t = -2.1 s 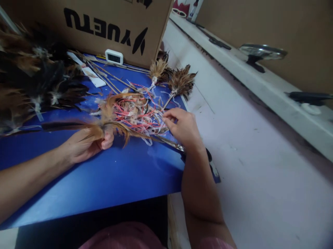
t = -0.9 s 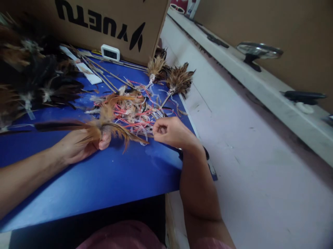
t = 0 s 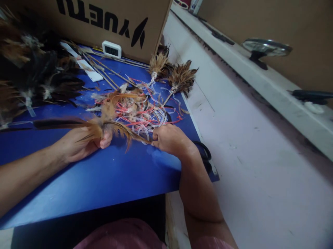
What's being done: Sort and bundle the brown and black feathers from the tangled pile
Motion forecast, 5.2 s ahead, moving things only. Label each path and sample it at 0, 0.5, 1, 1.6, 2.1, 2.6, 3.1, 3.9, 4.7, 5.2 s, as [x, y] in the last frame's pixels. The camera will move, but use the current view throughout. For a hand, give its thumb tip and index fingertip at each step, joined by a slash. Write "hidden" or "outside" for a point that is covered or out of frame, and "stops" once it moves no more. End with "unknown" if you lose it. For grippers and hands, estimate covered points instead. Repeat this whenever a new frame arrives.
bundle of brown and black feathers: [100, 124] [95, 104] [97, 102] [113, 86] [115, 91] [118, 95] [121, 96] [114, 91] [111, 91] [111, 92]
slender dark brown feather: [150, 142] [150, 136] [161, 143] [129, 97] [125, 97] hidden hidden hidden hidden hidden
left hand: [108, 131]/[104, 140] [101, 115]/[95, 118] [96, 115]/[93, 117] [113, 101]/[110, 105] [115, 105]/[110, 109] [115, 108]/[113, 111] [117, 110]/[115, 112] [115, 106]/[113, 109] stops
right hand: [156, 140]/[155, 140] [154, 141]/[152, 144] [167, 147]/[170, 145] [131, 99]/[140, 97] [124, 95]/[132, 91] [125, 98]/[133, 93] [118, 99]/[125, 97] [119, 100]/[125, 96] [115, 106]/[118, 102] [113, 109]/[122, 104]

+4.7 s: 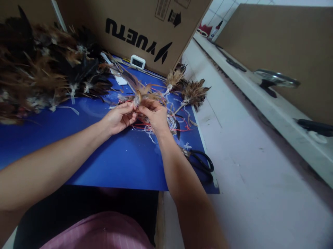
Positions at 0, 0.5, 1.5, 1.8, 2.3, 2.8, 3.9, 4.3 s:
bundle of brown and black feathers: [138, 93] [137, 94] [131, 87] [132, 86] [137, 92] [134, 88] [141, 95] [141, 95]
slender dark brown feather: hidden hidden [136, 117] [131, 137] stops
left hand: [135, 107]/[135, 106] [135, 106]/[133, 107] [128, 101]/[127, 99] [128, 101]/[127, 100] [133, 106]/[131, 106] [131, 102]/[129, 103] [137, 108]/[136, 110] [138, 108]/[136, 110]
right hand: [138, 105]/[141, 103] [136, 108]/[143, 105] [137, 115]/[141, 113] [135, 129]/[131, 125] [133, 114]/[137, 111] [147, 103]/[150, 102] [139, 102]/[142, 105] [137, 103]/[141, 106]

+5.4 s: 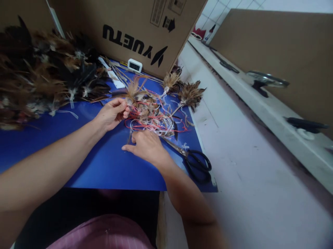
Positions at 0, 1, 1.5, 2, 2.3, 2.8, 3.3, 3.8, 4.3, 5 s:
bundle of brown and black feathers: [130, 95] [119, 83] [119, 82] [135, 97] [141, 105] [141, 106] [142, 106] [142, 106] [142, 106] [137, 103]
slender dark brown feather: [129, 138] [128, 126] [135, 118] [143, 111] [145, 109] hidden hidden hidden hidden hidden
left hand: [131, 103]/[125, 105] [120, 98]/[117, 100] [119, 97]/[116, 99] [135, 108]/[129, 112] [139, 114]/[133, 117] [140, 117]/[136, 119] [141, 117]/[137, 120] [141, 118]/[137, 121] [139, 117]/[135, 117] [136, 113]/[130, 114]
right hand: [123, 147]/[133, 145] [136, 137]/[138, 137] [143, 123]/[141, 121] [147, 112]/[147, 111] [146, 113]/[145, 111] [142, 116]/[140, 115] [141, 117]/[139, 117] [141, 118]/[140, 118] [146, 112]/[146, 111] [135, 122]/[136, 121]

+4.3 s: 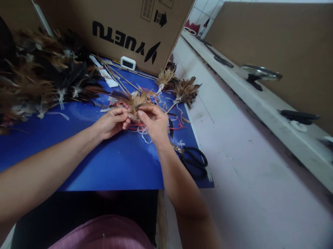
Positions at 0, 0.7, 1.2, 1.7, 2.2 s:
bundle of brown and black feathers: [134, 104] [128, 101] [122, 95] [116, 89] [110, 86]
left hand: [132, 116]/[128, 116] [128, 112]/[123, 113] [123, 106]/[117, 107] [119, 101]/[111, 103] [116, 98]/[108, 101]
right hand: [137, 111]/[138, 110] [128, 122]/[129, 119] [122, 132]/[119, 132] [121, 133]/[118, 134] [119, 133]/[115, 132]

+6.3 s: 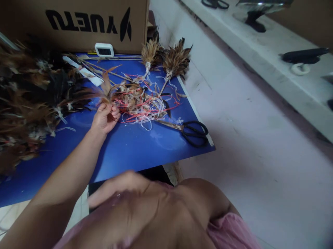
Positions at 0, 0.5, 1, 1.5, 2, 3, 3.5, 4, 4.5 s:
bundle of brown and black feathers: [107, 95] [98, 91] [98, 89] [102, 90] [110, 95] [112, 99] [113, 97] [117, 99] [120, 103]
curved brown feather with fluffy base: hidden hidden [133, 99] [134, 99] [129, 106] [129, 106] [132, 101] [132, 107] [131, 111]
left hand: [116, 102]/[109, 111] [107, 96]/[105, 103] [108, 97]/[104, 103] [110, 98]/[106, 105] [118, 104]/[113, 107] [117, 107]/[115, 105] [120, 106]/[115, 108] [123, 107]/[119, 110] [125, 111]/[122, 112]

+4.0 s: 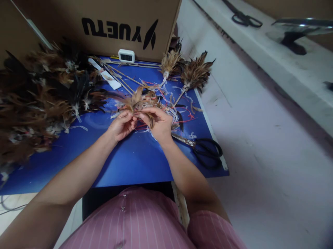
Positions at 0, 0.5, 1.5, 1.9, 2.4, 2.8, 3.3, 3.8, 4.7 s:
bundle of brown and black feathers: [132, 105] [135, 109] [136, 111] [136, 111] [116, 99] [111, 96] [113, 96] stops
curved brown feather with fluffy base: [146, 116] [144, 120] [142, 126] hidden hidden hidden hidden hidden hidden
left hand: [136, 114]/[132, 116] [138, 118]/[135, 119] [137, 121]/[135, 121] [137, 119]/[132, 122] [124, 106]/[117, 112] [119, 101]/[113, 109] [120, 101]/[115, 109] stops
right hand: [140, 114]/[141, 112] [138, 118]/[137, 117] [138, 118]/[137, 119] [151, 107]/[152, 106] [153, 116]/[150, 116] [151, 122]/[150, 125] [146, 121]/[150, 124] [155, 120]/[154, 123] [158, 117]/[153, 117]

